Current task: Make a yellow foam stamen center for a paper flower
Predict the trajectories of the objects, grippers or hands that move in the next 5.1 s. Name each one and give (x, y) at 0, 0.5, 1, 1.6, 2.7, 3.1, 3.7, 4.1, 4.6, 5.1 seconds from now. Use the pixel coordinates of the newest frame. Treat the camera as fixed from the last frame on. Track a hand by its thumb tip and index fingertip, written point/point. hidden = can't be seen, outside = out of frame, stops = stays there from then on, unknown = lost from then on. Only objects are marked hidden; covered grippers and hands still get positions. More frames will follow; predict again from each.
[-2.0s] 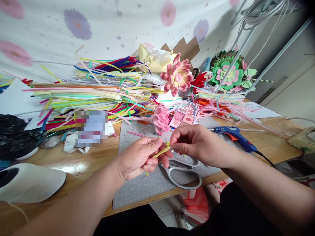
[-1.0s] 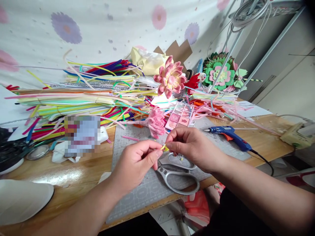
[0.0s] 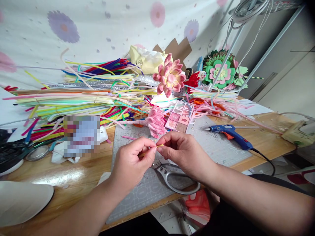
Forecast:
yellow foam strip: (157, 147) (164, 139) (160, 145) (155, 142) (160, 147) (161, 148) (160, 147) (159, 143) (153, 143) (153, 143)
thin white stamen wire: (183, 153) (183, 148) (186, 151) (168, 133) hidden hidden (171, 157) (168, 159) (159, 152) (159, 150)
left hand: (154, 149)/(156, 153) (157, 147)/(157, 149) (150, 148)/(146, 155) (154, 144)/(152, 143) (160, 149)/(160, 150) (161, 152)/(160, 154) (161, 152)/(162, 151) (160, 148)/(160, 151) (153, 144)/(153, 150) (154, 143)/(152, 149)
right hand: (155, 149)/(158, 149) (175, 132)/(181, 132) (177, 139)/(183, 141) (169, 141)/(172, 133) (160, 147)/(160, 148) (161, 146)/(162, 148) (161, 142)/(163, 144) (158, 143)/(160, 145) (197, 136)/(193, 135) unknown

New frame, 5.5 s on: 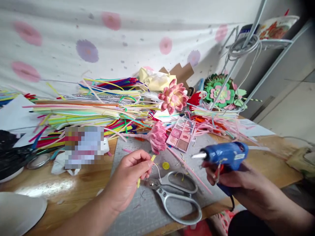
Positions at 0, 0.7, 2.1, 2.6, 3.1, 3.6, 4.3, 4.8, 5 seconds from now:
yellow foam strip: (152, 160) (159, 168) (161, 174) (162, 174) (164, 176) (162, 173) (163, 170) stops
thin white stamen wire: (158, 169) (164, 177) (166, 183) (166, 184) (168, 185) (166, 184) hidden hidden hidden
blue hot glue gun: (227, 156) (213, 177) (217, 181) (217, 179) (218, 179) (236, 142) (236, 157) stops
left hand: (155, 164)/(153, 169) (159, 170)/(157, 174) (161, 177)/(161, 181) (162, 178)/(162, 184) (164, 179)/(163, 185) (163, 178)/(160, 183) (165, 172)/(162, 179) (166, 171)/(166, 175) (166, 172)/(167, 175)
right hand: (221, 178)/(218, 171) (195, 187)/(201, 188) (198, 184)/(206, 193) (199, 184)/(208, 193) (201, 188)/(209, 193) (229, 146)/(233, 154) (162, 187)/(161, 170) (166, 169)/(164, 169) (167, 168)/(166, 169)

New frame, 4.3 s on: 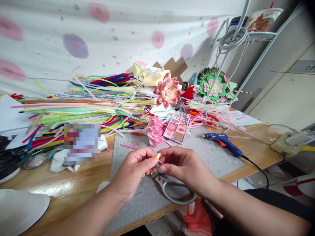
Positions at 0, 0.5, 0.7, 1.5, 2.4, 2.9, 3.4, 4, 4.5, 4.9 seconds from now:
yellow foam strip: (158, 157) (160, 156) (160, 157) (159, 157) (157, 170) (150, 178) (154, 171) (162, 181) (160, 160) (160, 161)
left hand: (159, 158)/(157, 164) (161, 157)/(161, 161) (160, 158)/(161, 161) (159, 159)/(161, 161) (160, 161)/(160, 165) (161, 165)/(162, 168) (158, 161)/(159, 167) (162, 161)/(161, 163) (161, 163)/(161, 170) (161, 165)/(161, 170)
right hand: (157, 170)/(156, 157) (160, 155)/(159, 156) (162, 154)/(161, 156) (159, 156)/(160, 158) (163, 159)/(162, 162) (166, 167)/(158, 169) (167, 156)/(161, 159) (163, 159)/(158, 159) (164, 156)/(162, 160) (161, 157)/(160, 166)

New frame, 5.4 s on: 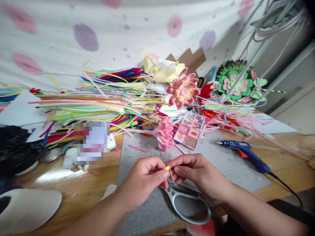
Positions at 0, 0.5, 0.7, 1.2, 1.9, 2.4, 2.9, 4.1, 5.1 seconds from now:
yellow foam strip: (168, 168) (172, 173) (172, 173) (173, 175) (166, 181) (165, 179) (173, 174) (176, 179) (177, 178)
thin white stamen wire: (172, 178) (181, 182) (181, 182) hidden hidden hidden (179, 180) (180, 187) hidden
left hand: (172, 169)/(170, 178) (173, 175)/(171, 186) (173, 175)/(171, 186) (173, 177)/(172, 187) (177, 183)/(179, 193) (174, 179)/(176, 189) (175, 176)/(174, 187) (175, 176)/(178, 190) (175, 180)/(178, 187)
right hand: (171, 169)/(165, 168) (171, 175)/(174, 175) (174, 171)/(174, 175) (173, 176)/(176, 175) (177, 187)/(180, 179) (176, 180)/(181, 177) (181, 175)/(175, 170) (180, 181)/(178, 178) (179, 178)/(181, 178)

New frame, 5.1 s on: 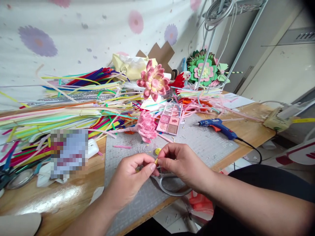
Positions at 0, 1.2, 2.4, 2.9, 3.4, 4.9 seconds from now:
yellow foam strip: (156, 162) (142, 148) (145, 150) (145, 152) (145, 150) (157, 168)
thin white stamen wire: hidden (146, 149) (150, 151) (154, 159) (157, 154) hidden
blue hot glue gun: (217, 126) (207, 133) (185, 153) (185, 155) (194, 142) (211, 130)
left hand: (155, 164)/(158, 170) (142, 149)/(144, 150) (145, 152)/(145, 154) (145, 153)/(146, 156) (144, 151)/(145, 156) (156, 167)/(158, 173)
right hand: (156, 161)/(158, 161) (199, 149)/(199, 146) (176, 163)/(185, 166) (176, 166)/(186, 168) (185, 155)/(186, 151) (160, 170)/(161, 171)

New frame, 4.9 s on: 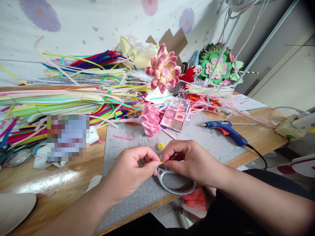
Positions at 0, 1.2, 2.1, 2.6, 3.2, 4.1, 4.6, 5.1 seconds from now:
yellow foam strip: (159, 163) (160, 163) (162, 169) hidden hidden (149, 155) (139, 148) (138, 148)
left hand: (158, 162)/(160, 168) (157, 165)/(162, 173) (163, 167)/(161, 176) (157, 156)/(156, 165) (154, 161)/(153, 166) (162, 157)/(155, 167) (153, 149)/(149, 156) (152, 151)/(150, 152)
right hand: (163, 166)/(163, 167) (160, 167)/(162, 164) (162, 175)/(165, 171) (162, 161)/(158, 164) (160, 160)/(158, 166) (167, 161)/(162, 164) (161, 161)/(159, 152) (169, 148)/(170, 150)

